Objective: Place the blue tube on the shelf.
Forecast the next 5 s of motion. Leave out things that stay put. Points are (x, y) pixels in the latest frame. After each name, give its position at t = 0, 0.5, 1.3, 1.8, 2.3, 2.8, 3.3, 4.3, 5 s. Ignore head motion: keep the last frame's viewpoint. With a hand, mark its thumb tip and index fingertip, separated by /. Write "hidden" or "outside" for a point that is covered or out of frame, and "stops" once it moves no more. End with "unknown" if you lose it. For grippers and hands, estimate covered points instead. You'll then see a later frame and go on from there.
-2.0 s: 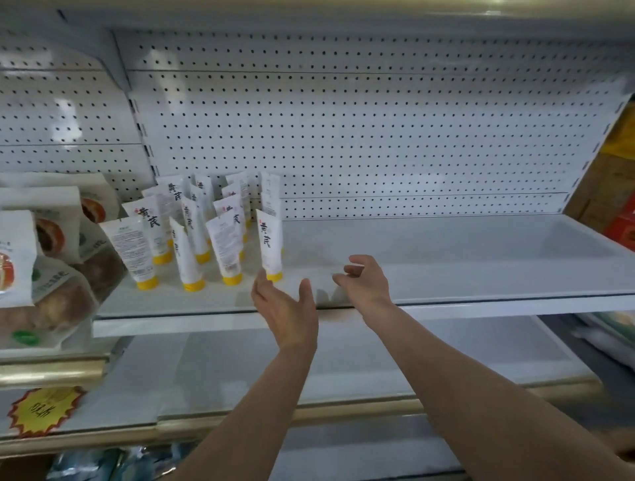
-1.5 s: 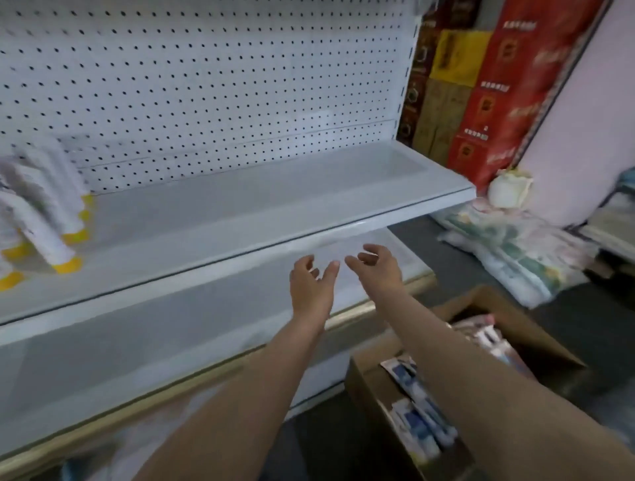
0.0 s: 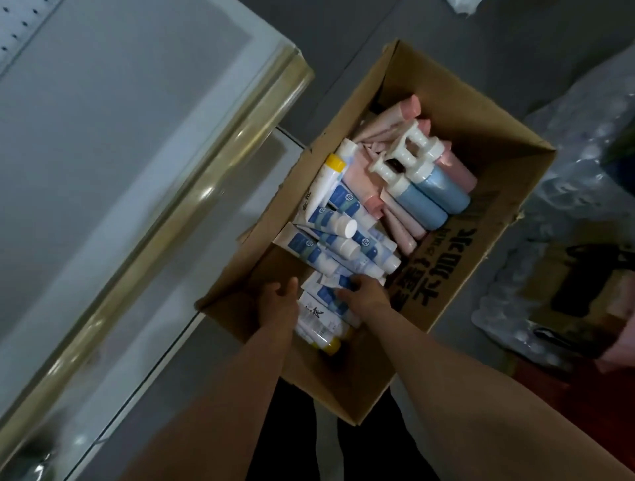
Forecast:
white tube with yellow cap: (316, 332) (317, 331) (307, 301) (275, 284) hidden hidden hidden hidden hidden
blue and white tube: (339, 285) (338, 285) (343, 278) (344, 219) hidden hidden hidden hidden hidden
left hand: (292, 279)/(279, 284) (309, 297)/(284, 300) (280, 275)/(298, 289) (290, 263)/(288, 235) unknown
right hand: (334, 289)/(350, 279) (343, 290)/(349, 279) (353, 254)/(344, 258) (343, 203)/(330, 202) unknown

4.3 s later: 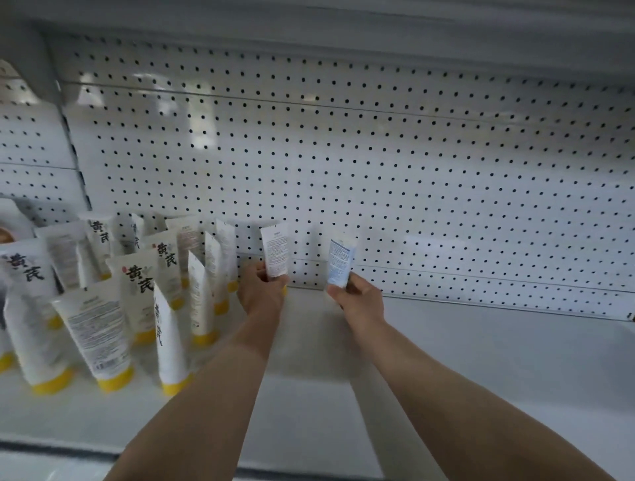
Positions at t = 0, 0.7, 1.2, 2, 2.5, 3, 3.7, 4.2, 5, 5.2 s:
blue and white tube: (339, 265) (317, 256) (317, 257) (318, 258) (316, 263) stops
left hand: (288, 279)/(273, 266) (277, 275)/(267, 263) (276, 276)/(267, 265) (278, 275)/(266, 268) (275, 274)/(246, 267) (368, 295)/(325, 287) outside unknown
right hand: (325, 287)/(331, 273) (308, 279)/(312, 274) (305, 280)/(313, 270) (305, 282)/(316, 273) (304, 298)/(335, 282) (421, 309)/(435, 306) outside outside outside outside

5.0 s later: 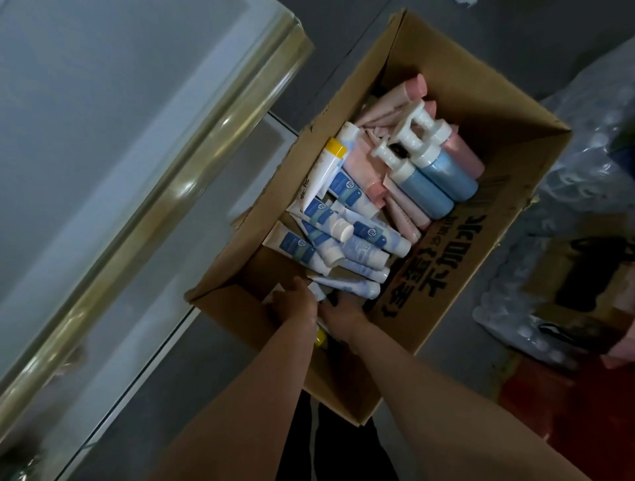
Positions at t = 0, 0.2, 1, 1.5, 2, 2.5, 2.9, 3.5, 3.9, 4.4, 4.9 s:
white tube with yellow cap: (314, 331) (313, 329) (305, 299) (297, 286) (294, 301) hidden hidden hidden hidden hidden hidden
white tube with yellow cap: (319, 303) (320, 305) (325, 315) (319, 304) (355, 268) (248, 164) hidden hidden hidden hidden hidden
left hand: (294, 278)/(287, 291) (282, 264)/(287, 282) (304, 293)/(292, 293) (296, 278)/(295, 278) (276, 257)/(286, 254) (106, 280)/(61, 223) unknown
right hand: (315, 299)/(324, 295) (318, 306)/(328, 309) (313, 302)/(325, 299) (325, 285)/(319, 284) (352, 263)/(342, 257) (216, 190)/(199, 131) unknown

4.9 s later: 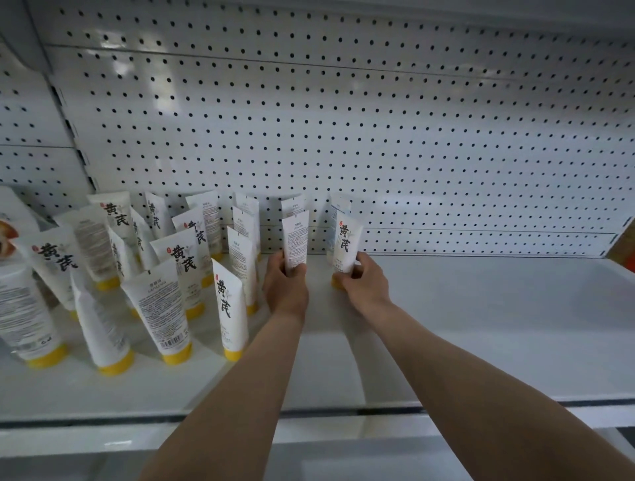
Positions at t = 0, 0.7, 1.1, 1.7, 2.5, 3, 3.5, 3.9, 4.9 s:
blue and white tube: (336, 216) (336, 216) (336, 216) (336, 216) (336, 216) (336, 216) (341, 214) (355, 228) (402, 231)
left hand: (302, 265)/(292, 253) (307, 266)/(291, 257) (319, 267)/(275, 261) (327, 260)/(283, 258) (356, 219)/(318, 213) (346, 216)/(320, 210) (340, 206)/(321, 203) (343, 201)/(329, 199) (380, 211)/(372, 205)
right hand: (336, 275)/(344, 257) (334, 275)/(352, 255) (337, 268)/(361, 251) (350, 261)/(369, 250) (381, 223)/(377, 233) (385, 207)/(352, 221) (366, 194)/(337, 207) (377, 189)/(353, 201) (422, 194)/(400, 206)

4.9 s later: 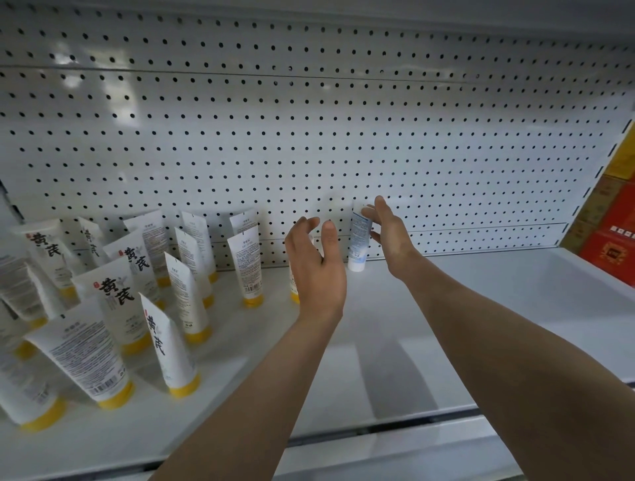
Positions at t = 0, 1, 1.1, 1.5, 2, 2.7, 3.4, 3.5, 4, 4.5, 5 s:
left hand: (326, 224)/(319, 218) (633, 356)/(590, 346) outside outside outside outside outside outside outside outside outside
right hand: (373, 201)/(355, 214) outside outside outside outside outside outside outside outside outside outside

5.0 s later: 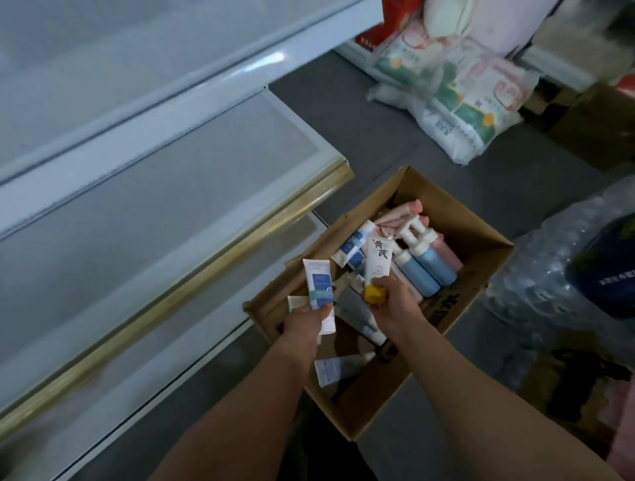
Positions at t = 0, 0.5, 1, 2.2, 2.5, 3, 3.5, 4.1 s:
white tube with yellow cap: (377, 269) (320, 290) outside outside outside outside outside outside
blue and white tube: (320, 295) (221, 329) outside outside outside outside outside outside
left hand: (335, 301)/(324, 313) (245, 339)/(240, 324) outside outside outside outside outside outside
right hand: (368, 282)/(377, 271) (292, 328)/(315, 290) outside outside outside outside outside outside

